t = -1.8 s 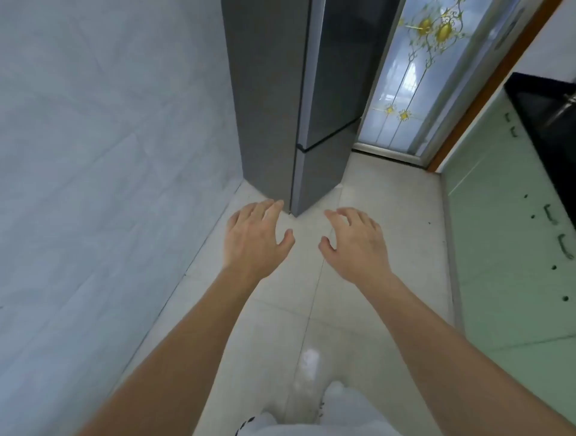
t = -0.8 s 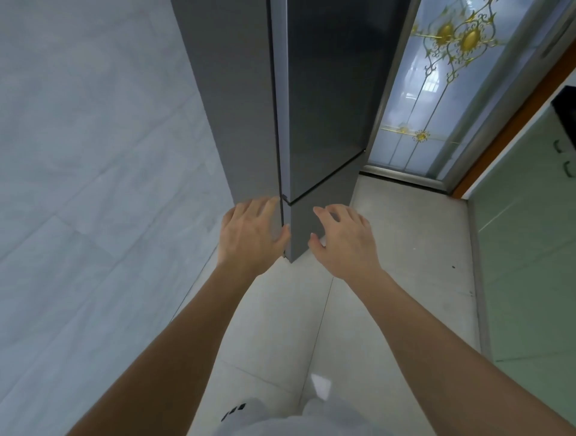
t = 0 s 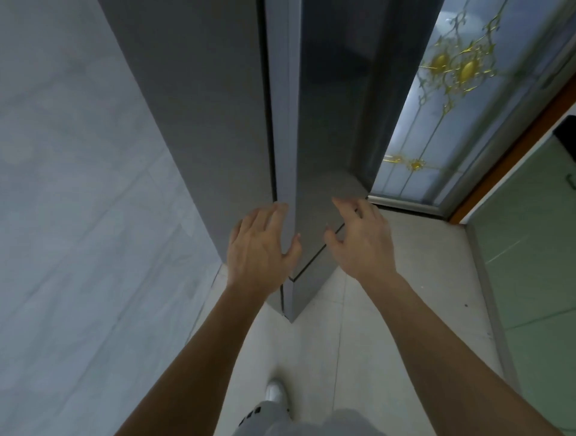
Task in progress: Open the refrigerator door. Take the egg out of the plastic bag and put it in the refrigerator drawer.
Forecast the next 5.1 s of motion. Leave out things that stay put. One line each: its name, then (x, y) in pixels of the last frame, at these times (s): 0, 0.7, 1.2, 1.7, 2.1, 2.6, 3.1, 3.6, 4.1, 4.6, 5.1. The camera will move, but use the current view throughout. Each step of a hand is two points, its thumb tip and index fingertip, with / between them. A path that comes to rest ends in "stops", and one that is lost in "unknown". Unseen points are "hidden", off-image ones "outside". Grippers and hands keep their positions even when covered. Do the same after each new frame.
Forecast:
grey upper refrigerator door: (347, 108) (347, 108) outside (377, 12) (378, 18) (455, 65) (497, 93) (531, 59) (537, 32) stops
left hand: (297, 235)/(282, 208) (283, 170)/(266, 143) (283, 145)/(278, 65) (287, 148)/(281, 62) (287, 151)/(282, 63) (324, 124)/(322, 70) (415, 167)/(450, 119) (454, 124)/(487, 80) (476, 110)/(503, 72) (488, 110)/(509, 69) (556, 120)/(575, 92)
right hand: (331, 227)/(339, 204) (327, 145)/(335, 117) outside outside outside (407, 16)/(393, 22) (487, 147)/(482, 124) (515, 154)/(536, 113) (543, 130)/(564, 91) (560, 107)/(566, 75) outside

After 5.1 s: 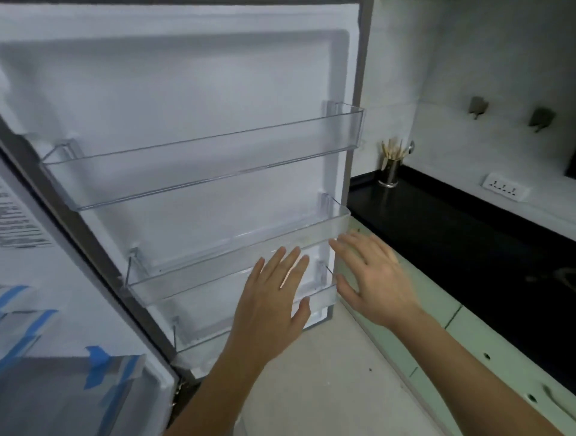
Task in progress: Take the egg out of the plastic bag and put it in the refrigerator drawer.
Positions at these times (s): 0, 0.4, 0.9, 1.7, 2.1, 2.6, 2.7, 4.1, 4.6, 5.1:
left hand: (307, 297)/(305, 259) (422, 366)/(424, 325) outside outside unknown
right hand: (341, 275)/(337, 244) (455, 369)/(459, 336) outside unknown

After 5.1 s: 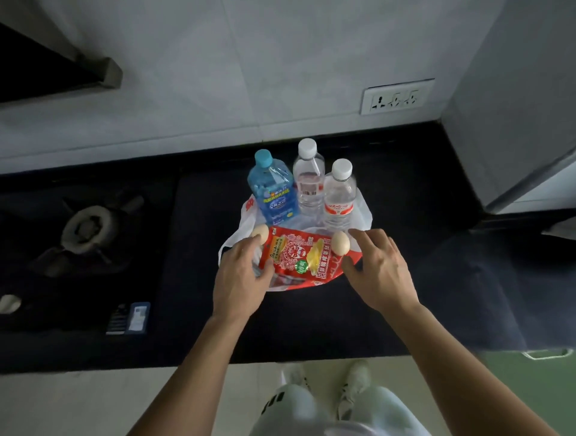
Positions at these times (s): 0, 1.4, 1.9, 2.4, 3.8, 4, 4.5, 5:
light brown egg: (260, 234) (262, 221) (295, 213) (239, 215) outside outside hidden hidden
light brown egg: (340, 243) (338, 233) (365, 210) (310, 207) outside outside outside outside
left hand: (273, 263)/(261, 240) (276, 225)/(268, 215) (326, 212)/(312, 211) (268, 209)/(260, 210) outside outside unknown
right hand: (346, 261)/(351, 236) (326, 233)/(337, 236) (340, 212)/(351, 216) (290, 209)/(301, 219) outside outside outside unknown

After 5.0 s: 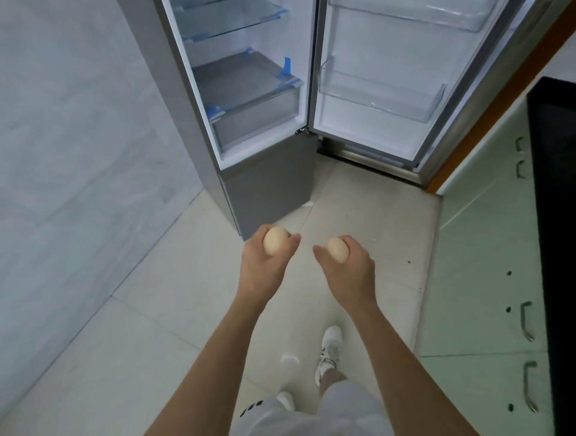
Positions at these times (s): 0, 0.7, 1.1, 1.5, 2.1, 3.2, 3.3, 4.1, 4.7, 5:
light brown egg: (275, 240) (301, 115) (278, 96) (244, 61) (233, 55) (236, 90) (236, 91) (239, 95) stops
light brown egg: (337, 250) (368, 51) (329, 22) outside outside (248, 33) (247, 34) (249, 42) (250, 37) (243, 16)
left hand: (297, 234)/(287, 241) (314, 110)/(306, 118) (289, 93)/(284, 99) (253, 58)/(250, 63) (241, 53)/(238, 59) (244, 91)/(234, 94) (243, 93)/(232, 95) (249, 98)/(237, 98) (253, 94)/(237, 100) (251, 105)/(235, 97)
right hand: (316, 246)/(330, 256) (325, 126)/(334, 128) (302, 105)/(312, 103) (267, 68)/(274, 70) (253, 60)/(258, 62) (249, 88)/(255, 84) (249, 88)/(254, 83) (252, 98)/(258, 91) (252, 94)/(258, 89) (260, 77)/(266, 78)

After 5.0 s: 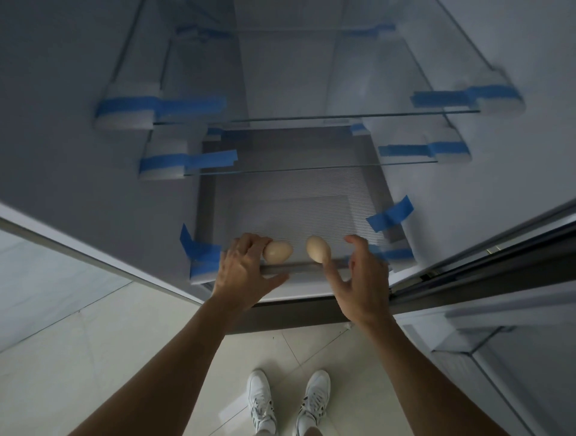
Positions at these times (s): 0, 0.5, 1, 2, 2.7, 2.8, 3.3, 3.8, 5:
clear plastic refrigerator drawer: (295, 232) (295, 232) (295, 232) (306, 316) (307, 325) (309, 327) (306, 314) stops
light brown egg: (277, 252) (278, 248) (278, 248) (278, 248) (278, 248) (278, 248) (278, 248) (277, 246) (220, 239)
left hand: (286, 279)/(269, 244) (279, 264)/(269, 234) (278, 262)/(268, 233) (273, 270)/(267, 236) (274, 270)/(267, 235) (274, 271)/(267, 235) (277, 271)/(266, 237) (291, 264)/(272, 239) (236, 237)/(223, 231)
right hand: (324, 258)/(345, 240) (342, 290)/(323, 294) (340, 279)/(315, 277) (349, 378)/(325, 365) (349, 402)/(327, 391) (351, 400)/(329, 393) outside/(403, 433) (354, 326)/(358, 322) (236, 195)/(243, 162)

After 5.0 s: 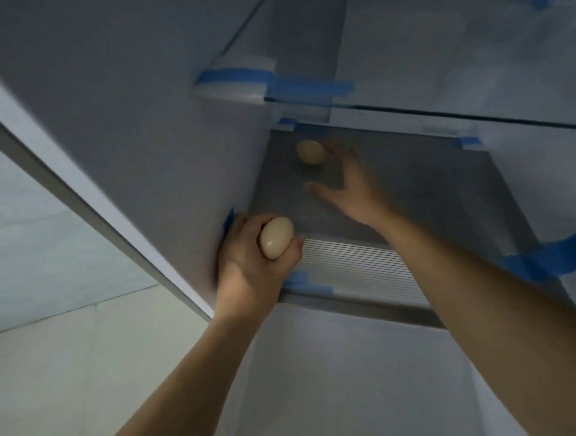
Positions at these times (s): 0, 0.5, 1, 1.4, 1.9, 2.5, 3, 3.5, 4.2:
light brown egg: (276, 237) (276, 240) (276, 235) (279, 277) (321, 388) (327, 382) (325, 396) (325, 396) (333, 421)
light brown egg: (311, 152) (281, 148) (306, 173) (397, 241) outside (415, 409) (398, 422) (398, 428) outside
left hand: (300, 240)/(283, 227) (299, 239)/(284, 226) (301, 235)/(286, 224) (314, 279)/(294, 262) (359, 429)/(336, 388) (349, 418)/(332, 380) (347, 427)/(325, 392) (348, 423)/(318, 393) outside/(322, 388)
right hand: (305, 187)/(321, 149) (274, 168)/(276, 135) (281, 183)/(302, 173) (348, 245)/(371, 241) (398, 431)/(423, 423) (377, 406)/(396, 387) (364, 426)/(384, 402) (360, 431)/(384, 406) outside/(409, 386)

